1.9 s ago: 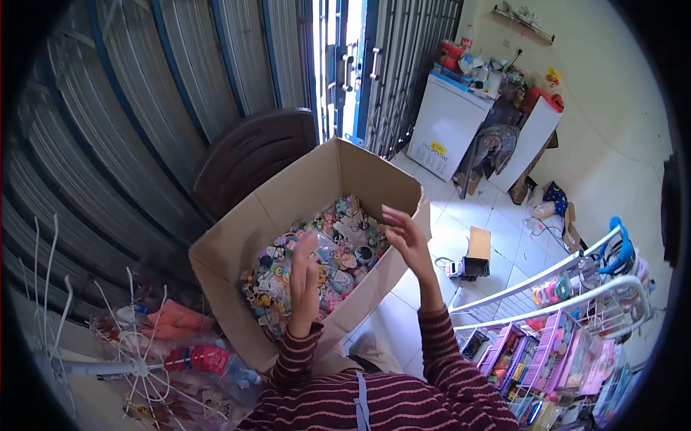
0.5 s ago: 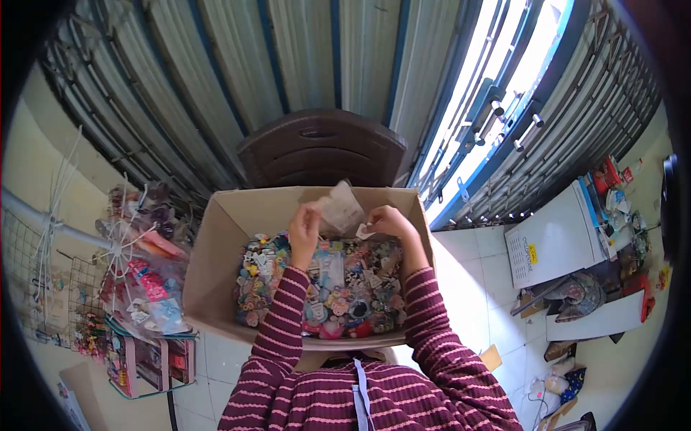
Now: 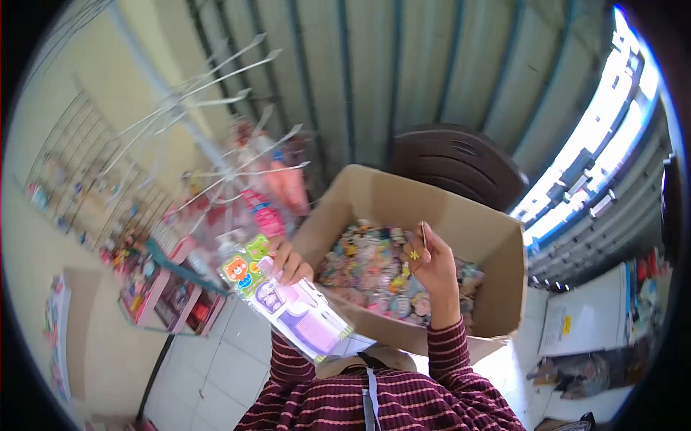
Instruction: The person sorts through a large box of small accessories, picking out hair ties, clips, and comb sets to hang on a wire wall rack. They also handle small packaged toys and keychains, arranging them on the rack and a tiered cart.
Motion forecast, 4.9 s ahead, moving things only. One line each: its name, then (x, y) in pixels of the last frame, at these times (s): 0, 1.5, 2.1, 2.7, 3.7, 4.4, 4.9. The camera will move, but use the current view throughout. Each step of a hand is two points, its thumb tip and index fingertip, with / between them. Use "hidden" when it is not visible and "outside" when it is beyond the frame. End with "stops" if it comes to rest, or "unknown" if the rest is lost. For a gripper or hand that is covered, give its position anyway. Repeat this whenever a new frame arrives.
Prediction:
packaged pink and purple comb set: (289, 298) (116, 304) (96, 276) (94, 267) (48, 213) (55, 190) (55, 149)
yellow flower charm on white card: (419, 242) (75, 222) (70, 211) (71, 205) stops
left hand: (261, 252)/(271, 252) (94, 286)/(92, 282) (84, 257)/(82, 255) (86, 248)/(85, 249) (57, 236)/(61, 231) (66, 214)/(69, 210) (58, 173)/(62, 168)
right hand: (427, 229)/(422, 234) (72, 222)/(72, 225) (68, 209)/(68, 213) (82, 231)/(83, 224) (33, 199)/(36, 199) (48, 163)/(51, 164) (53, 119)/(54, 125)

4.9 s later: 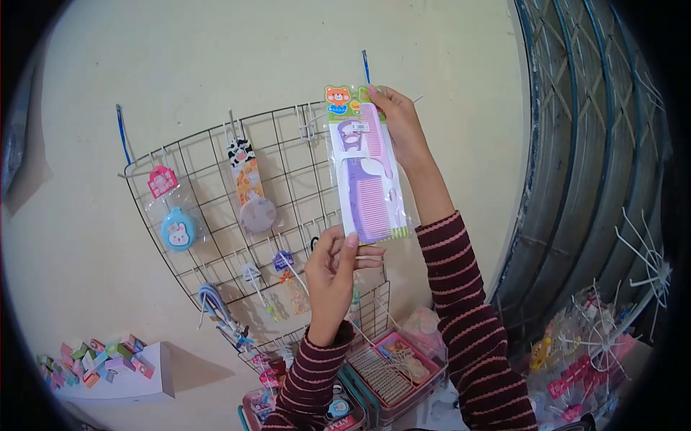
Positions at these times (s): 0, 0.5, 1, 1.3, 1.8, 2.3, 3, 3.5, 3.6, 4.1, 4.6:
packaged pink and purple comb set: (365, 164) (317, 168) stops
left hand: (353, 237)/(362, 233) (371, 307)/(354, 281) (361, 412)/(365, 403) outside/(396, 430) unknown
right hand: (372, 87)/(366, 103) (326, 116)/(326, 119) (424, 343)/(429, 337) outside unknown

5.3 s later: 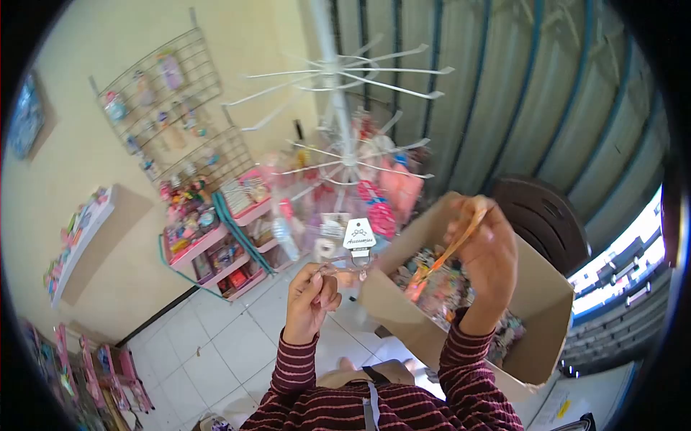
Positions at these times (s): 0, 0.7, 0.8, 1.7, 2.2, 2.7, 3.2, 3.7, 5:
orange strap keychain: (443, 256) (234, 194) (226, 183) (205, 141) (189, 116) stops
pale charm on white accessories card: (358, 238) (157, 233) (150, 222) (154, 170) (149, 166) (153, 154) (161, 155) (155, 177) (172, 184)
dusty pink cord loop with flower charm: (343, 266) (156, 249) (148, 238) (152, 180) (144, 175) (148, 163) (158, 162) (152, 181) (159, 188)
left hand: (317, 276)/(331, 271) (146, 269)/(152, 263) (138, 258)/(144, 252) (144, 192)/(147, 187) (139, 186)/(144, 184) (145, 173)/(150, 173) (152, 169)/(155, 165) (143, 188)/(146, 185) (155, 190)/(161, 188)
right hand: (488, 230)/(471, 206) (229, 181)/(216, 168) (222, 170)/(210, 154) (197, 130)/(193, 120) (183, 103)/(181, 97) (188, 102)/(186, 100) (168, 169)/(167, 172) (166, 184)/(164, 188) (172, 196)/(172, 195)

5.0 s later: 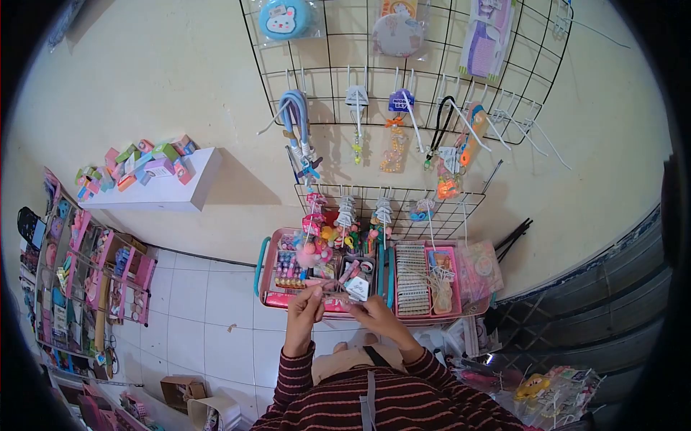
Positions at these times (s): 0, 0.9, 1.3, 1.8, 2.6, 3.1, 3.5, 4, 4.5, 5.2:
pale charm on white accessories card: (357, 289) (368, 234) (374, 161) (366, 135) (360, 106) (360, 106) (360, 106) (360, 106) hidden hidden
dusty pink cord loop with flower charm: (327, 291) (280, 296) (252, 309) (247, 321) (334, 276) (413, 256) (468, 178) (468, 131) hidden hidden
left hand: (316, 289)/(330, 287) (265, 298)/(277, 289) (241, 317)/(249, 307) (238, 331)/(246, 320) (316, 293)/(326, 291) (393, 287)/(393, 277) (444, 229)/(436, 210) (420, 307)/(414, 283) (395, 386)/(404, 374) unknown
right hand: (345, 312)/(343, 298) (364, 250)/(363, 258) (370, 176)/(374, 198) (365, 142)/(355, 157) (335, 290)/(327, 279) (440, 225)/(438, 214) (498, 138)/(501, 132) (494, 106)/(497, 84) outside unknown

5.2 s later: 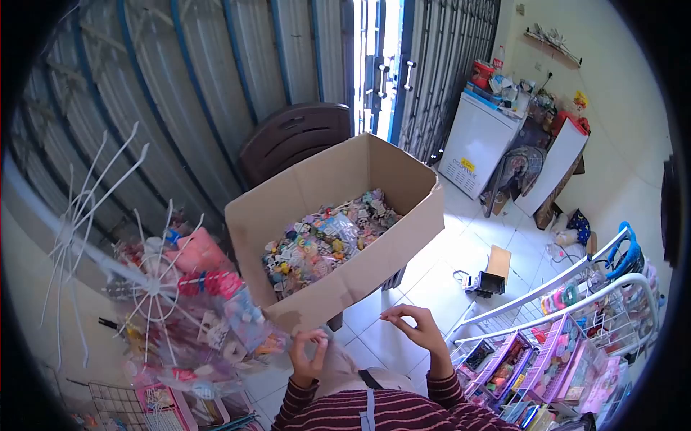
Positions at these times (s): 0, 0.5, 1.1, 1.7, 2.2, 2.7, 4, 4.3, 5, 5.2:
thick pink lanyard keychain: hidden hidden hidden (311, 199) (285, 161) (284, 423) hidden hidden hidden hidden
pale pink cord loop with red bead: hidden hidden hidden (343, 191) (327, 111) (254, 200) hidden hidden hidden hidden
left hand: (322, 340)/(318, 334) (309, 206)/(303, 199) (317, 221)/(315, 211) (315, 197)/(310, 199) (273, 159)/(275, 163) outside unknown
right hand: (391, 318)/(385, 316) (396, 199)/(391, 196) (352, 209)/(344, 203) (347, 188)/(348, 186) (326, 125)/(324, 129) (276, 193)/(228, 208) unknown

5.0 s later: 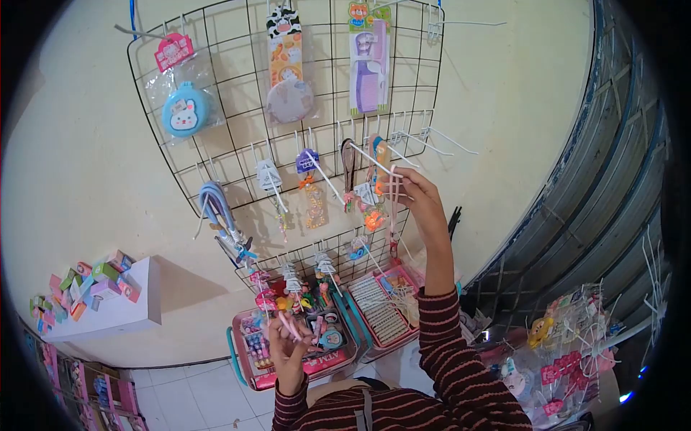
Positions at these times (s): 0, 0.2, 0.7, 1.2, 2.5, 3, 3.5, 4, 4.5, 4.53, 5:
thick pink lanyard keychain: (287, 325) (296, 317) (289, 303) (299, 305) (205, 204) hidden hidden hidden hidden hidden hidden
pale pink cord loop with red bead: (393, 207) (366, 199) (370, 201) (389, 202) (329, 173) hidden hidden hidden hidden hidden hidden
left hand: (308, 339)/(286, 314) (297, 332)/(292, 300) (286, 314)/(287, 286) (297, 314)/(298, 289) (211, 206)/(196, 198) (279, 254)/(276, 241) (542, 419)/(549, 408) unknown
right hand: (406, 177)/(392, 169) (375, 165)/(365, 158) (390, 184)/(381, 174) (403, 178)/(391, 167) (398, 294)/(397, 287) (463, 367)/(461, 359) outside unknown

